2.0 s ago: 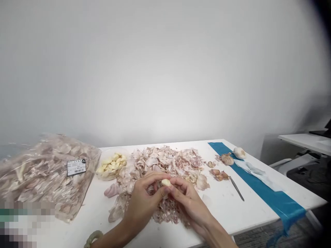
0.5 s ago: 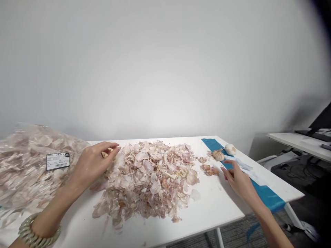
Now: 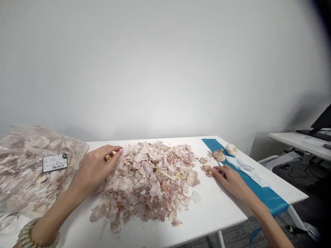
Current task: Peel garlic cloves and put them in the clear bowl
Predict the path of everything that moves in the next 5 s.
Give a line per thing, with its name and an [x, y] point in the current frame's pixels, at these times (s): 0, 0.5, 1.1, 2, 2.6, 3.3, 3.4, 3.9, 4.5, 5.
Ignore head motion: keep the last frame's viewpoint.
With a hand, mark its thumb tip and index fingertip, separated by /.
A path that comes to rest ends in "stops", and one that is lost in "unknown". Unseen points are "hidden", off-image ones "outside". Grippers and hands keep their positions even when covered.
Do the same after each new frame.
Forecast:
slim metal tweezers: [221, 166] [195, 161] [135, 151] [148, 159] [155, 158] [145, 171] [144, 172] [148, 174] [155, 168] [153, 168]
garlic clove with brownish skin: [215, 172] [214, 157] [140, 164] [130, 167] [135, 170] [139, 174] [138, 174] [139, 174] [144, 170] [144, 172]
left hand: [122, 152]/[122, 150] [130, 157]/[132, 148] [140, 165]/[139, 154] [139, 164]/[142, 158] [141, 168]/[140, 171] [146, 173]/[150, 168] [146, 173]/[151, 169] [147, 175]/[152, 169] [144, 168]/[153, 166] [145, 168]/[151, 173]
right hand: [215, 169]/[214, 172] [209, 158]/[209, 159] [141, 167]/[134, 159] [153, 160]/[147, 153] [156, 160]/[149, 156] [150, 172]/[140, 171] [150, 173]/[139, 171] [153, 173]/[141, 175] [156, 168]/[148, 167] [156, 169]/[147, 169]

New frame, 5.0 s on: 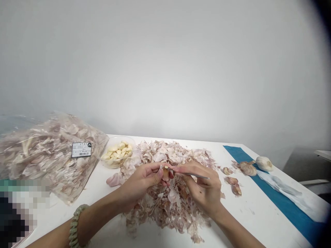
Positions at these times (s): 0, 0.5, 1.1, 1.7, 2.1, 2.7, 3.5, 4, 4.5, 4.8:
slim metal tweezers: [189, 174] [190, 170] [190, 169] [189, 173] [194, 171] [189, 166] [190, 171] stops
garlic clove with brownish skin: [165, 174] [166, 173] [167, 174] [161, 165] [162, 167] [163, 167] [165, 171] [166, 172] [167, 176] [167, 175]
left hand: [168, 170]/[174, 176] [169, 169]/[176, 175] [170, 169]/[176, 177] [162, 162]/[164, 173] [164, 162]/[168, 173] [164, 164]/[171, 169] [168, 172]/[173, 166] [169, 173]/[171, 166] [170, 174]/[174, 170] [170, 175]/[174, 170]
right hand: [180, 172]/[173, 171] [181, 171]/[175, 168] [180, 170]/[175, 169] [180, 174]/[174, 173] [184, 170]/[179, 168] [180, 167]/[175, 163] [179, 171]/[174, 166] [179, 171]/[175, 167] [180, 171]/[176, 169] [180, 172]/[177, 170]

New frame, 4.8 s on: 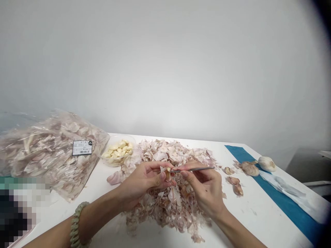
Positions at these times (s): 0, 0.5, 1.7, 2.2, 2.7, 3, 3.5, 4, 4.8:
slim metal tweezers: [192, 169] [191, 166] [192, 166] [191, 167] [193, 170] [193, 172] [189, 173] [189, 174] [188, 163]
garlic clove with brownish skin: [167, 174] [167, 174] [168, 169] [168, 170] [167, 167] [164, 167] [161, 163] [157, 161] [155, 156]
left hand: [171, 174]/[174, 169] [170, 175]/[172, 167] [173, 173]/[168, 163] [172, 174]/[167, 164] [169, 171]/[165, 161] [166, 163]/[170, 166] [162, 159]/[168, 164] [160, 156]/[164, 162] [155, 154]/[161, 156]
right hand: [181, 171]/[178, 169] [180, 169]/[177, 165] [181, 169]/[178, 166] [180, 168]/[178, 166] [181, 171]/[178, 167] [181, 174]/[177, 174] [177, 175]/[173, 175] [177, 175]/[172, 177] [178, 165]/[175, 164]

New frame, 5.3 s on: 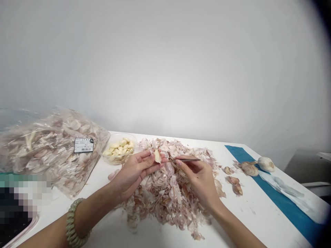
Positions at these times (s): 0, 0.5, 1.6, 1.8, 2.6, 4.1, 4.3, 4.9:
slim metal tweezers: [185, 159] [184, 161] [190, 172] [190, 172] [195, 170] [193, 175] [189, 170] [187, 164]
garlic clove with brownish skin: [157, 156] [160, 160] [166, 168] [166, 168] [167, 168] [150, 149] [153, 151] [160, 159]
left hand: [158, 156]/[164, 155] [162, 158]/[166, 156] [170, 170]/[167, 161] [170, 171]/[167, 162] [170, 170]/[169, 162] [153, 149]/[151, 142] [154, 149]/[155, 143] [160, 156]/[163, 153]
right hand: [178, 161]/[174, 158] [181, 162]/[176, 156] [180, 172]/[176, 165] [180, 171]/[177, 166] [184, 171]/[184, 164] [183, 175]/[178, 168] [181, 171]/[177, 164] [182, 164]/[177, 157]

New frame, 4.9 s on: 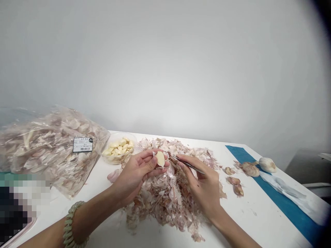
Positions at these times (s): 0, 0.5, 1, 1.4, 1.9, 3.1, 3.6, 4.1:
slim metal tweezers: [188, 165] [195, 173] [196, 174] [197, 176] [197, 180] [197, 182] [202, 177] [202, 175]
garlic clove with brownish skin: [160, 159] [167, 169] [168, 172] [168, 173] [168, 174] [169, 173] [170, 171] [173, 169]
left hand: [160, 156]/[164, 153] [168, 165]/[171, 161] [171, 170]/[172, 163] [171, 172]/[172, 164] [171, 173]/[173, 165] [171, 173]/[172, 165] [172, 174]/[171, 162] [174, 175]/[171, 162]
right hand: [183, 164]/[178, 157] [185, 173]/[184, 164] [185, 173]/[184, 168] [185, 176]/[185, 170] [185, 179]/[185, 172] [185, 179]/[183, 172] [189, 175]/[189, 169] [190, 175]/[190, 169]

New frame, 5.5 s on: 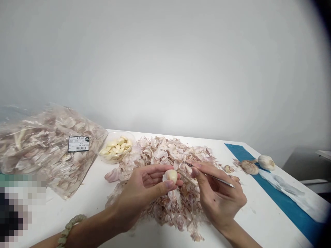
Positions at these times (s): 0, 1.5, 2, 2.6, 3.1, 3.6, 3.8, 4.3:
slim metal tweezers: [208, 174] [205, 168] [211, 164] [192, 169] [199, 177] [201, 178] stops
garlic clove with brownish skin: [171, 176] [167, 168] [166, 167] [167, 169] stops
left hand: [177, 180]/[175, 170] [164, 166]/[170, 161] [162, 166]/[167, 161] [165, 169]/[170, 162] [167, 172]/[170, 161] [167, 173]/[171, 161] stops
right hand: [195, 171]/[196, 166] [195, 165]/[196, 163] [199, 163]/[201, 159] [184, 171]/[181, 164] [187, 175]/[187, 169] [188, 175]/[187, 169] stops

